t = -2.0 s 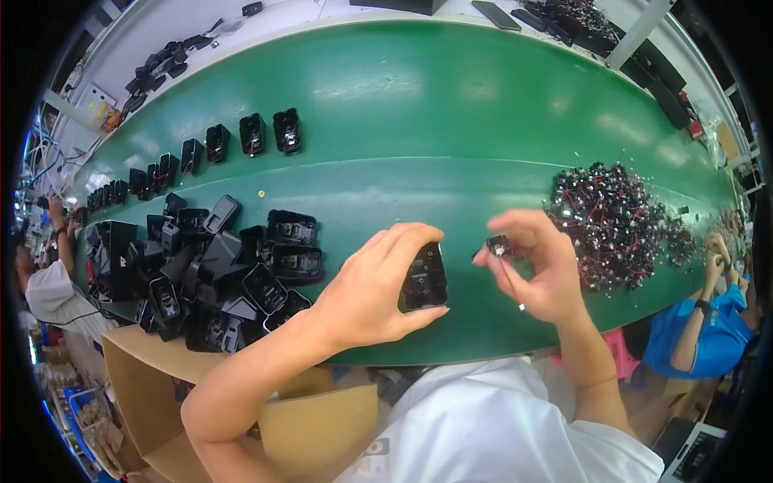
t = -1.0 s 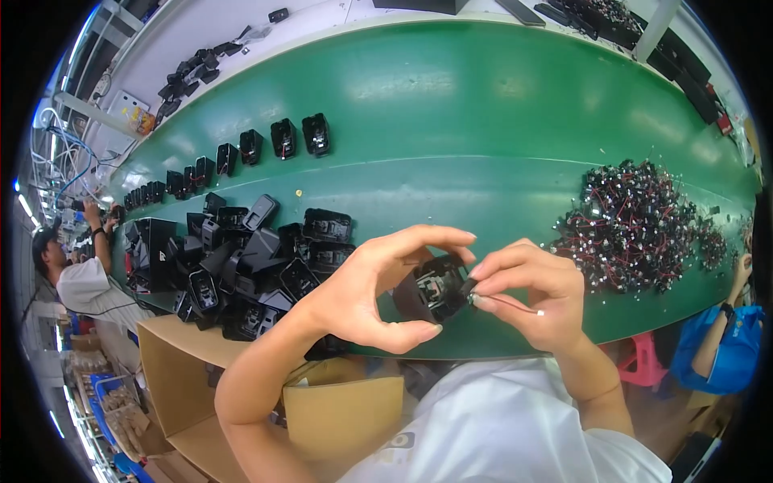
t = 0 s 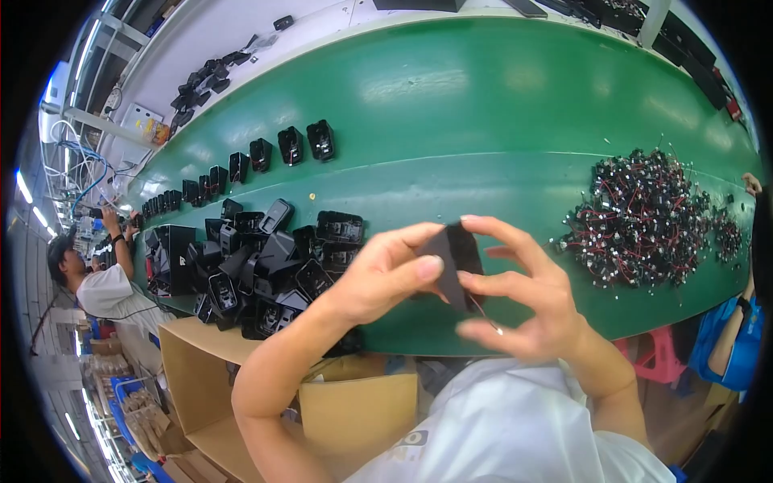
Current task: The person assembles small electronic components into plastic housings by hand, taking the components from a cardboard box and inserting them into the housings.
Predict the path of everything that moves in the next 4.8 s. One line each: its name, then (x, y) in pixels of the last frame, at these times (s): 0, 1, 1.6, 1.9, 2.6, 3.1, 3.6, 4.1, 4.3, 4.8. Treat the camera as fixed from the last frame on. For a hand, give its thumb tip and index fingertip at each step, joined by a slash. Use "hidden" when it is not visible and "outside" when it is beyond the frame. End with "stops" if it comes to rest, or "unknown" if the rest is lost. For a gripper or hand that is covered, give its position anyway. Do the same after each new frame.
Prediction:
black plastic housing: (454, 266) (325, 141) stops
black plastic housing: hidden hidden (430, 277) (440, 257) (446, 269) (462, 288) (458, 277) (455, 282) (455, 279) (461, 281)
small wired electronic component: hidden (526, 251) (514, 244) (506, 335) (529, 299) (500, 275) (491, 276) (459, 315) (460, 305) (462, 318)
left hand: (434, 261)/(466, 236) (424, 299)/(434, 247) (420, 286)/(424, 247) (459, 254)/(463, 241) (466, 253)/(473, 246) (465, 267)/(489, 259) (447, 266)/(478, 264) (418, 239)/(468, 268) (426, 242)/(468, 271) (439, 246)/(474, 274)
right hand: (468, 327)/(465, 290) (377, 149)/(372, 126) (523, 250)/(518, 236) (517, 260)/(515, 252) (530, 308)/(527, 306) (496, 290)/(507, 269) (507, 286)/(508, 274) (468, 316)/(477, 309) (471, 310)/(480, 306) (469, 299)/(471, 287)

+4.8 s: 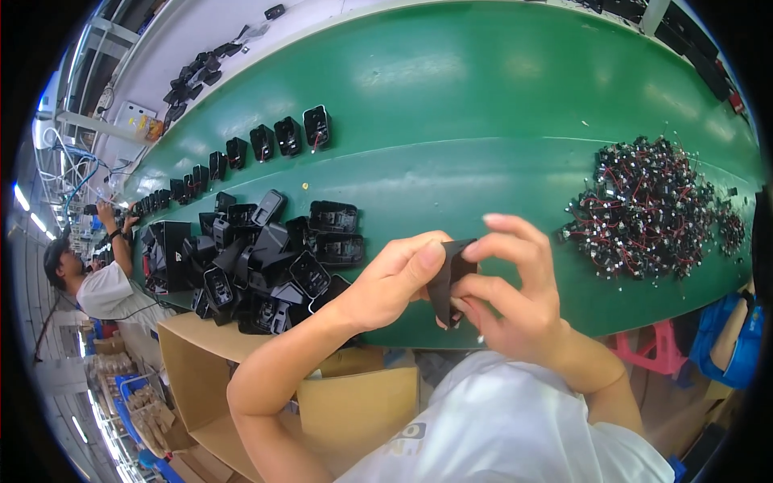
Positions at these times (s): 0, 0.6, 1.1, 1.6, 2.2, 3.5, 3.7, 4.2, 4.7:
black plastic housing: (452, 280) (389, 198) (338, 128) (317, 134) stops
black plastic housing: (339, 249) hidden hidden (408, 227) (454, 250) (466, 257) (468, 256) (474, 275) (469, 273)
black plastic housing: (333, 217) hidden hidden (337, 206) (367, 216) stops
small wired electronic component: hidden hidden hidden hidden (533, 246) (473, 274) (473, 276) hidden hidden
left hand: (428, 242)/(468, 268) (387, 174)/(382, 205) (378, 233)/(333, 191) (392, 231)/(403, 218) (449, 280)/(464, 251) (471, 308)/(472, 215) (473, 308)/(474, 210) (490, 326)/(490, 224) (466, 300)/(471, 231)
right hand: (463, 294)/(465, 283) (483, 172)/(443, 161) (358, 146)/(359, 123) (592, 219)/(586, 191) (543, 254)/(538, 234) (490, 275)/(489, 269) (477, 277)/(481, 268) (480, 322)/(477, 290) (502, 300)/(472, 282)

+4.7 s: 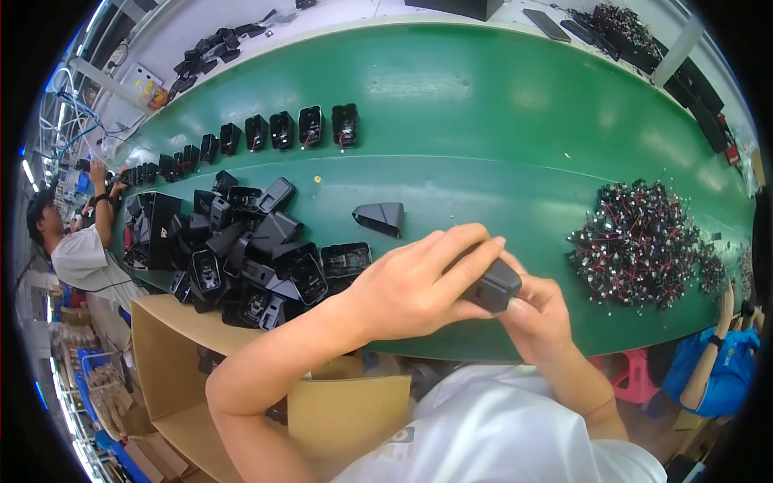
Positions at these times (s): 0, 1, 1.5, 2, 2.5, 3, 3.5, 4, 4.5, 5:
black plastic housing: (488, 281) (391, 120) (369, 124) stops
black plastic housing: (380, 219) (384, 212) (439, 250) (482, 290) (461, 258) (447, 228) (465, 255) (473, 244) (470, 243) (464, 234)
small wired electronic component: hidden hidden hidden (511, 243) (511, 243) (473, 245) (504, 253) (495, 237) (471, 262) (460, 254)
left hand: (476, 309)/(494, 242) (388, 252)/(388, 189) (425, 260)/(427, 230) (456, 290)/(468, 266) (454, 268)/(473, 236) (445, 198)/(449, 198) (470, 219)/(473, 233) (481, 232)/(473, 218) (456, 203)/(467, 210) (445, 197)/(455, 203)
right hand: (513, 310)/(485, 292) (398, 146)/(395, 133) (536, 214)/(527, 174) (557, 269)/(553, 250) (574, 216)/(567, 202) (472, 256)/(483, 244) (518, 263)/(517, 253) (500, 250)/(504, 242) (488, 270)/(490, 268) (477, 264)/(473, 250)

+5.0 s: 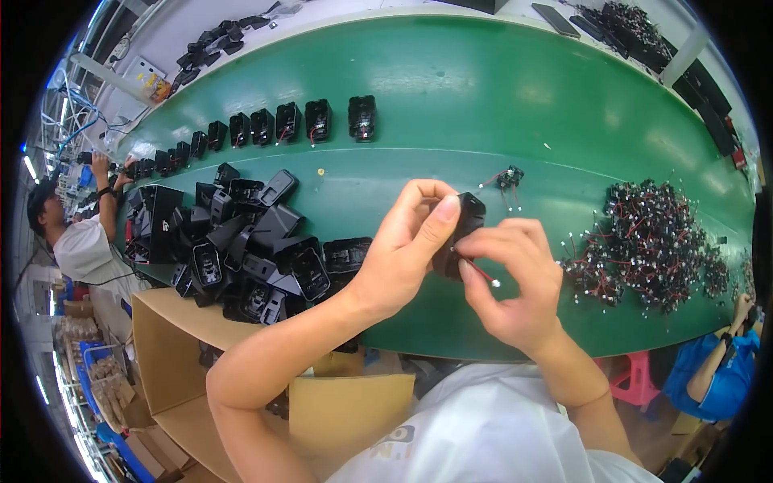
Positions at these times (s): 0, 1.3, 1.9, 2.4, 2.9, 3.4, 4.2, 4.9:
black plastic housing: (459, 232) (444, 266) (397, 113) (389, 110) stops
black plastic housing: (347, 256) hidden (361, 250) (430, 244) (444, 260) (466, 278) (479, 289) (478, 302)
small wired electronic component: hidden hidden (517, 241) (517, 241) (531, 234) (513, 257) (523, 269) (493, 321)
left hand: (441, 193)/(452, 198) (446, 207)/(436, 202) (355, 278)/(354, 232) (427, 262)/(428, 224) (448, 281)/(444, 236) (476, 307)/(470, 248) (466, 323)/(488, 265) (472, 324)/(493, 279)
right hand: (474, 262)/(470, 248) (516, 243)/(460, 222) (402, 136)/(405, 119) (531, 185)/(524, 172) (526, 246)/(533, 231) (521, 268)/(519, 255) (526, 288)/(527, 275) (501, 325)/(509, 315)

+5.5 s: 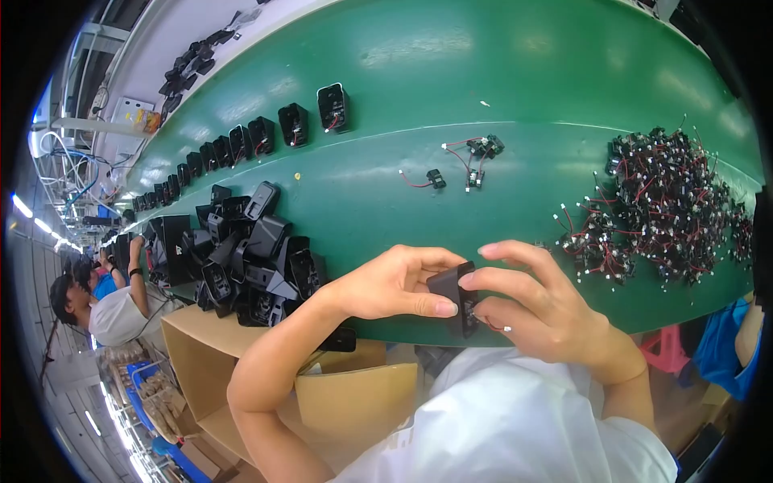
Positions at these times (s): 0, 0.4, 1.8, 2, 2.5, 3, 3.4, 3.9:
black plastic housing: (454, 296) (463, 285) (453, 299) (449, 300) (445, 294) (451, 259) (447, 283) (414, 268)
small wired electronic component: (471, 312) (470, 300) (462, 322) (457, 323) (447, 313) hidden hidden hidden
left hand: (449, 317)/(474, 270) (456, 303)/(479, 256) (433, 322)/(476, 256) (428, 324)/(466, 256) (428, 314)/(467, 253) (453, 245)/(467, 244) (450, 264)/(405, 264) (426, 283)/(400, 239)
right hand: (493, 313)/(491, 312) (485, 300)/(490, 296) (474, 319)/(477, 314) (469, 323)/(472, 318) (458, 315)/(464, 307) (466, 310)/(466, 283) (477, 294)/(435, 272) (449, 250)/(415, 257)

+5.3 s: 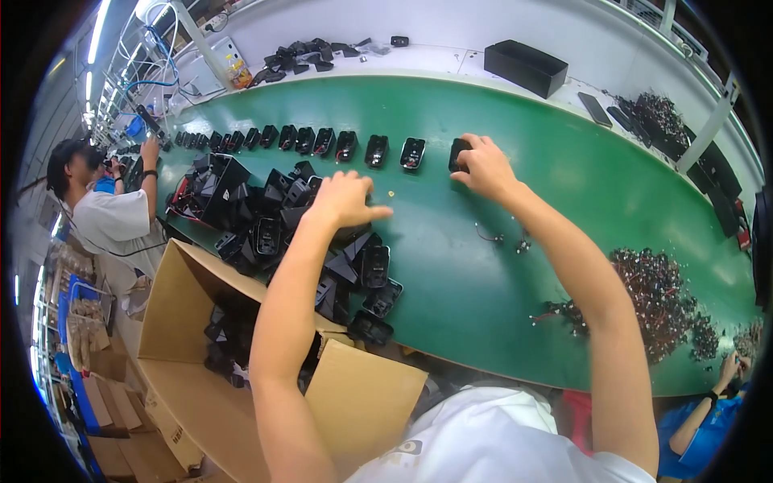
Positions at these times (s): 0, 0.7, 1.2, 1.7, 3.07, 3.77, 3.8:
black plastic housing: hidden hidden (405, 208) (494, 279) (502, 280) (515, 217) (509, 193)
small wired electronic component: (498, 239) (498, 237) (538, 248) (530, 288) (505, 287) hidden hidden
left hand: (385, 214)/(365, 191) (368, 226)/(353, 211) (410, 217)/(399, 199) (509, 297)/(493, 259) (500, 305)/(525, 243) (483, 266)/(476, 213) (475, 251)/(460, 200)
right hand: (456, 177)/(463, 166) (501, 237)/(506, 223) (538, 261)/(532, 244) (532, 300)/(536, 290) (507, 307)/(508, 283) (517, 242)/(511, 235) (508, 223)/(509, 215)

